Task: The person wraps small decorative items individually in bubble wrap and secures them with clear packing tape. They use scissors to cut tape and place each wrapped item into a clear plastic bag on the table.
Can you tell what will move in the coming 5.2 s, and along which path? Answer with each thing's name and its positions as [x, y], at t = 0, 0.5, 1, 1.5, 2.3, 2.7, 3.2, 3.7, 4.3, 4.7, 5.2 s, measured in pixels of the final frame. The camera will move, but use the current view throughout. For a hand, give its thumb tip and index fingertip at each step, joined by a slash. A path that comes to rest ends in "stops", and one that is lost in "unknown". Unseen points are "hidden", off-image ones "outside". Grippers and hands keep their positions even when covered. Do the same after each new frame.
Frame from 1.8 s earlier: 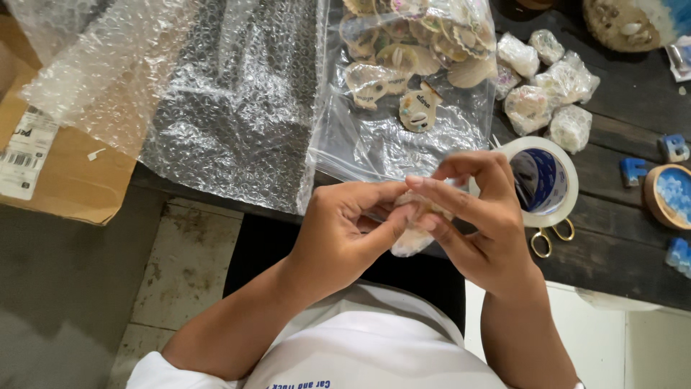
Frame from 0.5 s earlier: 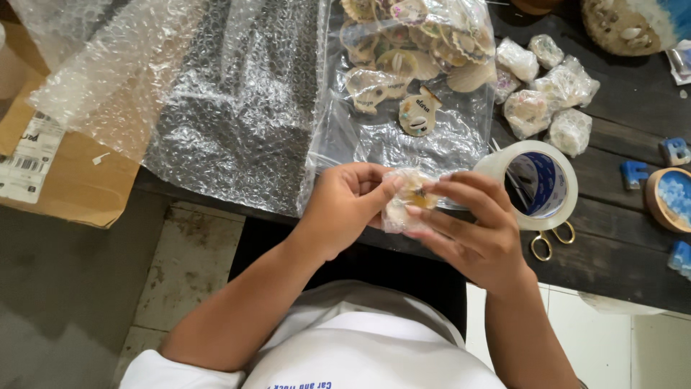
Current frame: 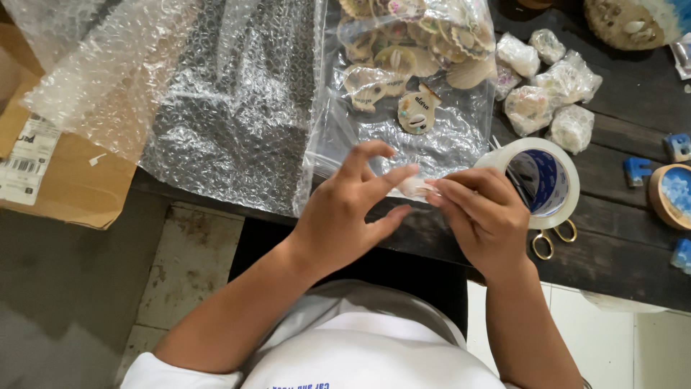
bubble-wrapped shell ornament: [417, 188] [411, 194] [411, 195] [410, 195] [412, 194] [412, 198] [408, 197] [408, 195] [408, 200] [409, 201] [399, 167]
left hand: [402, 208]/[413, 168] [407, 198]/[408, 187] [413, 200]/[412, 190] [404, 191]/[402, 192] [408, 211]/[409, 204] [400, 209]/[400, 208] [398, 203]/[398, 204] [406, 207]/[406, 199] [409, 209]/[412, 191] [413, 215]/[410, 197] [395, 186]/[395, 190]
right hand: [431, 191]/[434, 185] [420, 196]/[423, 186] [425, 195]/[425, 191] [415, 207]/[418, 191] [418, 203]/[418, 200] [427, 208]/[421, 204] [421, 202]/[421, 199] [418, 204]/[418, 202] [415, 204]/[418, 201] [420, 199]/[423, 196] [475, 217]/[510, 177]

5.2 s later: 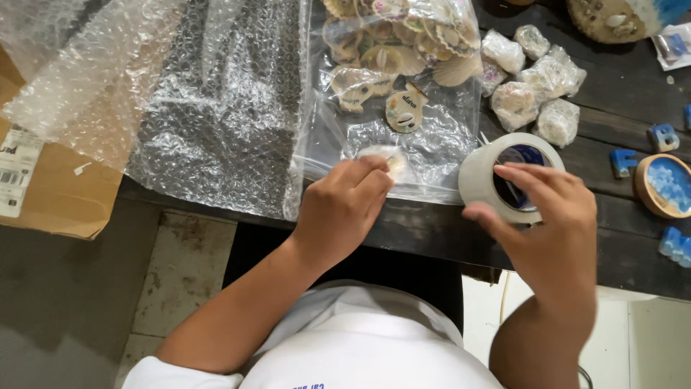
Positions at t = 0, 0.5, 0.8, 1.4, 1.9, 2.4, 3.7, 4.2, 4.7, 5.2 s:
roll of clear packing tape: [512, 178] [507, 189] [461, 206] [464, 198] [483, 195] [484, 201] [484, 199] [488, 192] [502, 208] [502, 208]
gold-handled scissors: [528, 203] [528, 203] [528, 203] [528, 203] [528, 203] [546, 209] [575, 188] [584, 185] [597, 181] [541, 191]
strip of clear tape: hidden hidden hidden hidden hidden hidden hidden [516, 145] [547, 141] [509, 143]
left hand: [384, 184]/[385, 188] [453, 219]/[437, 150] [455, 208]/[449, 172] [456, 177]/[448, 179] [495, 142]/[487, 147] [529, 154]/[507, 157] [527, 152]/[515, 149] [529, 139]/[517, 138] [539, 130]/[526, 132] [489, 148]/[487, 145]
right hand: [465, 212]/[498, 171] [509, 246]/[512, 212] [463, 250]/[464, 226] [462, 243]/[465, 209] [497, 245]/[498, 198] [554, 257]/[561, 242] [596, 241]/[583, 179] [599, 221]/[595, 187] [594, 213]/[596, 181] [539, 245]/[544, 204]

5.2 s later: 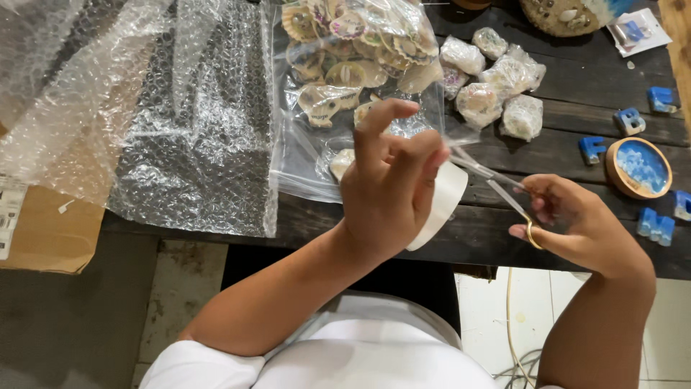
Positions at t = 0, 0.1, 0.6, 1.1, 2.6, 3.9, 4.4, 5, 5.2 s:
bubble-wrapped shell ornament: [345, 166] [345, 166] [345, 166] [345, 166] [345, 166] [370, 216] [370, 219] [365, 215] [365, 215]
roll of clear packing tape: [431, 204] [431, 204] [431, 204] [417, 207] [451, 190] stops
gold-handled scissors: [499, 185] [492, 184] [488, 190] [476, 209] stops
strip of clear tape: [453, 144] [442, 139] [414, 145] [386, 157] [439, 271] [432, 163] [412, 153] [423, 158] [411, 164]
left hand: [435, 150]/[435, 147] [422, 148]/[423, 144] [389, 155]/[397, 146] [368, 165]/[376, 158] [371, 254]/[389, 243] [361, 220]/[378, 208] [367, 223]/[374, 219] [362, 219]/[366, 209] [360, 220]/[368, 214]
right hand: [516, 237]/[517, 196] [516, 233]/[522, 198] [513, 229]/[514, 196] [452, 186]/[446, 156] [454, 260]/[453, 252] [391, 223]/[443, 162] [381, 224]/[407, 145] [375, 224]/[429, 167] [374, 223]/[414, 162]

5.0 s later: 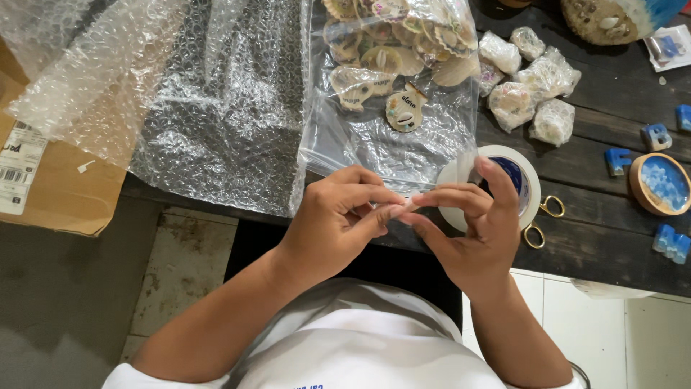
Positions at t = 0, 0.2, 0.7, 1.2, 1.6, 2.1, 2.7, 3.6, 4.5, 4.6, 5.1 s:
strip of clear tape: [470, 155] [455, 160] [459, 168] [451, 170] [445, 171] [449, 167] [427, 206] [405, 202] hidden hidden hidden
left hand: [398, 211]/[403, 201] [397, 212]/[404, 207] [393, 210]/[390, 200] [397, 206]/[399, 193] [391, 210]/[389, 207] [388, 209]/[384, 213] [387, 205]/[384, 202] [389, 207]/[387, 199] [388, 207]/[387, 197] [386, 207]/[386, 198] [384, 208]/[377, 195]
right hand: [407, 218]/[479, 164] [406, 217]/[461, 158] [414, 221]/[467, 170] [412, 214]/[456, 172] [407, 217]/[447, 171] [432, 211]/[453, 158] [462, 217]/[447, 210] [410, 203]/[412, 192] [401, 198]/[399, 192] [400, 199]/[396, 192] [402, 203]/[392, 198]

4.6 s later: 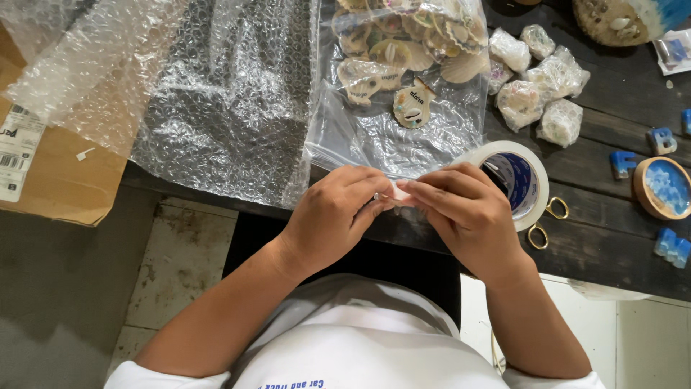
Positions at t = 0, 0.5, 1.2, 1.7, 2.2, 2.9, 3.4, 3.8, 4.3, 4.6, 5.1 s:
bubble-wrapped shell ornament: [401, 192] [397, 199] [400, 190] [409, 212] [406, 212] [432, 218] [444, 231] [444, 233] [443, 212] [584, 90] [564, 64]
left hand: [393, 202]/[393, 193] [391, 203]/[385, 189] [400, 193]/[392, 184] [403, 202]/[410, 172] [405, 194]/[410, 177] [421, 211]/[434, 196] [443, 233]/[432, 227] [452, 251]/[445, 237] [438, 263]/[430, 178] [379, 182]/[376, 147] [388, 143]/[392, 107]
right hand: [408, 194]/[404, 186] [410, 198]/[400, 193] [421, 201]/[405, 184] [434, 207]/[417, 185] [431, 203]/[408, 189] [438, 222]/[434, 196] [461, 240]/[434, 217] [448, 242]/[437, 233] [458, 229]/[464, 168] [604, 92]/[598, 68] [559, 60]/[563, 45]

